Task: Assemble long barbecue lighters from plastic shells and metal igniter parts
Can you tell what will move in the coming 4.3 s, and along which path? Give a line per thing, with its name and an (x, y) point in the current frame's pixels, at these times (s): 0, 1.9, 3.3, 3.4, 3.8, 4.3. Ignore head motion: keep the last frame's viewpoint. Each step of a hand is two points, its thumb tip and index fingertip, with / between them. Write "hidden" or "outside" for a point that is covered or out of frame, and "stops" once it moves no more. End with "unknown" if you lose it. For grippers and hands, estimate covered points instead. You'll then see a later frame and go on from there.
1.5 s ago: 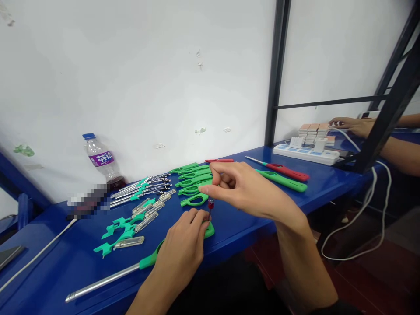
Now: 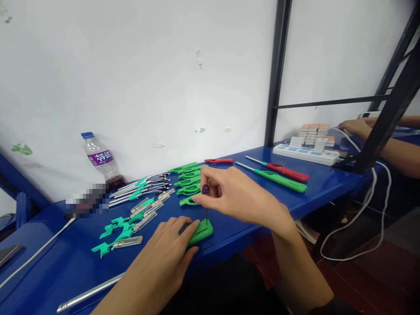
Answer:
green long barbecue lighter: (150, 260) (158, 195) (155, 192) (155, 190) (152, 191) (150, 189)
small screwdriver with purple and red handle: (206, 200) (200, 220) stops
left hand: (192, 244)/(204, 227) (142, 201)/(148, 184) (179, 213)/(162, 185) (178, 213)/(162, 185) (178, 214)/(161, 186) (174, 213)/(161, 186)
right hand: (197, 199)/(208, 195) (167, 217)/(139, 187) (162, 226)/(139, 196) (163, 225)/(140, 196) (163, 225)/(138, 197) (157, 227)/(137, 193)

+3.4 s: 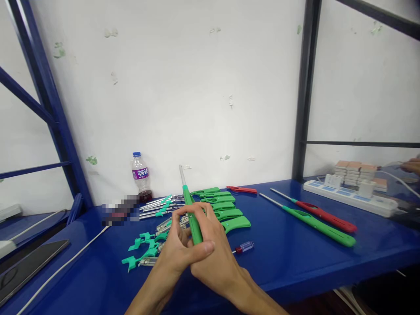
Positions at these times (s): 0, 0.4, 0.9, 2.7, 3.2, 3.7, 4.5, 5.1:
green long barbecue lighter: (191, 213) (188, 212) (188, 210) (291, 232) (273, 230) stops
red lighter shell half: (242, 191) (242, 191) (242, 191) (242, 191) (239, 189) (236, 182) (188, 278) (180, 270)
red lighter shell cover half: (242, 189) (242, 189) (242, 189) (242, 189) (239, 187) (235, 180) (188, 275) (180, 267)
right hand: (193, 250)/(178, 216) (193, 250)/(177, 216) (188, 250)/(177, 213) (292, 255)/(281, 237) (244, 193)/(242, 187) (242, 187)/(240, 182) (203, 298)/(205, 262) (194, 271)/(199, 260)

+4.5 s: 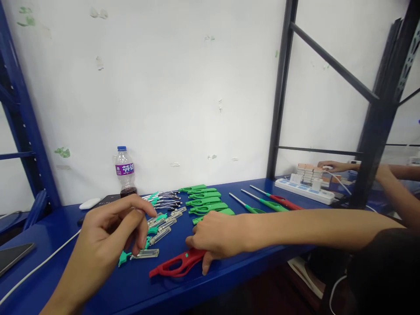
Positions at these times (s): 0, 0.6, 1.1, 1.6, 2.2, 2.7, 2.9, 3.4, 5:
red lighter shell half: (184, 262) (175, 256) (172, 262) (175, 266) (174, 273) (173, 272) (174, 271) (174, 273) (184, 264)
red lighter shell cover half: (184, 259) (175, 253) (172, 259) (175, 263) (174, 270) (173, 268) (173, 267) (174, 267) (184, 239)
left hand: (145, 206)/(152, 218) (147, 209)/(156, 213) (124, 214)/(129, 216) (129, 217)/(132, 216) (129, 217)/(133, 217) (131, 217)/(134, 218) (132, 218)/(135, 219) (133, 218)/(135, 220) (147, 210)/(146, 206)
right hand: (198, 276)/(198, 248) (189, 255)/(192, 247) (187, 264)/(192, 250) (200, 267)/(195, 254) (196, 271)/(194, 261) (199, 266)/(191, 259) (200, 266)/(190, 258) (194, 263)/(194, 259) (238, 238)/(242, 239)

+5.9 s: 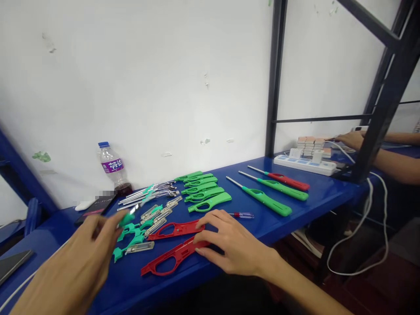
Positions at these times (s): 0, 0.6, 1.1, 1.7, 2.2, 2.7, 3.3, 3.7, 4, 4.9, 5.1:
metal igniter tube with teal collar and wires: hidden hidden (133, 280) (131, 284) (125, 280) (123, 278) (123, 279) (122, 280) (123, 280) (126, 278) (123, 281)
right hand: (199, 250)/(196, 244) (200, 257)/(200, 249) (201, 257)/(200, 249) (201, 256)/(200, 250) (201, 256)/(201, 250) (201, 256)/(200, 249) (201, 256)/(200, 250) (201, 256)/(200, 250) (202, 256)/(200, 250) (192, 280)/(193, 256) (192, 267)/(190, 260)

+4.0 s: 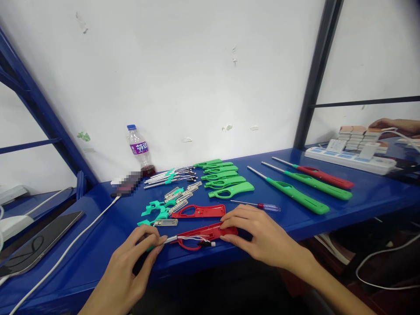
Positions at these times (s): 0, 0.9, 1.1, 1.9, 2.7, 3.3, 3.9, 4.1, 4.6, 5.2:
metal igniter tube with teal collar and wires: (153, 247) (155, 245) (153, 248) (153, 247) (152, 247) (160, 241) stops
teal plastic trigger: (144, 224) (144, 224) (144, 224) (144, 224) (144, 224) (145, 224) (145, 223) (146, 218) (191, 241) (201, 235)
left hand: (163, 244)/(166, 246) (163, 247)/(167, 246) (164, 246)/(166, 247) (163, 245)/(166, 248) (164, 244)/(169, 246) (148, 232)/(152, 227) (140, 222)/(141, 221) (140, 221)/(144, 220) (179, 239)/(190, 236) (187, 236)/(197, 231)
right hand: (223, 238)/(221, 233) (215, 258)/(215, 238) (215, 247)/(211, 240) (212, 244)/(211, 240) (214, 245)/(211, 239) (216, 241)/(211, 240) (217, 236)/(212, 236) (218, 236)/(214, 236) (217, 235)/(214, 235) (219, 235)/(219, 237)

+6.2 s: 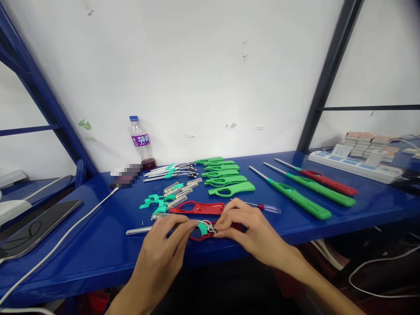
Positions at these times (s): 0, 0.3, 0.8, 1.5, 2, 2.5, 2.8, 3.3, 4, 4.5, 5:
right hand: (215, 234)/(218, 237) (208, 233)/(211, 235) (212, 232)/(210, 230) (213, 230)/(214, 229) (214, 231)/(216, 233) (215, 230)/(218, 234) (215, 229)/(219, 234) (216, 228)/(217, 232) stops

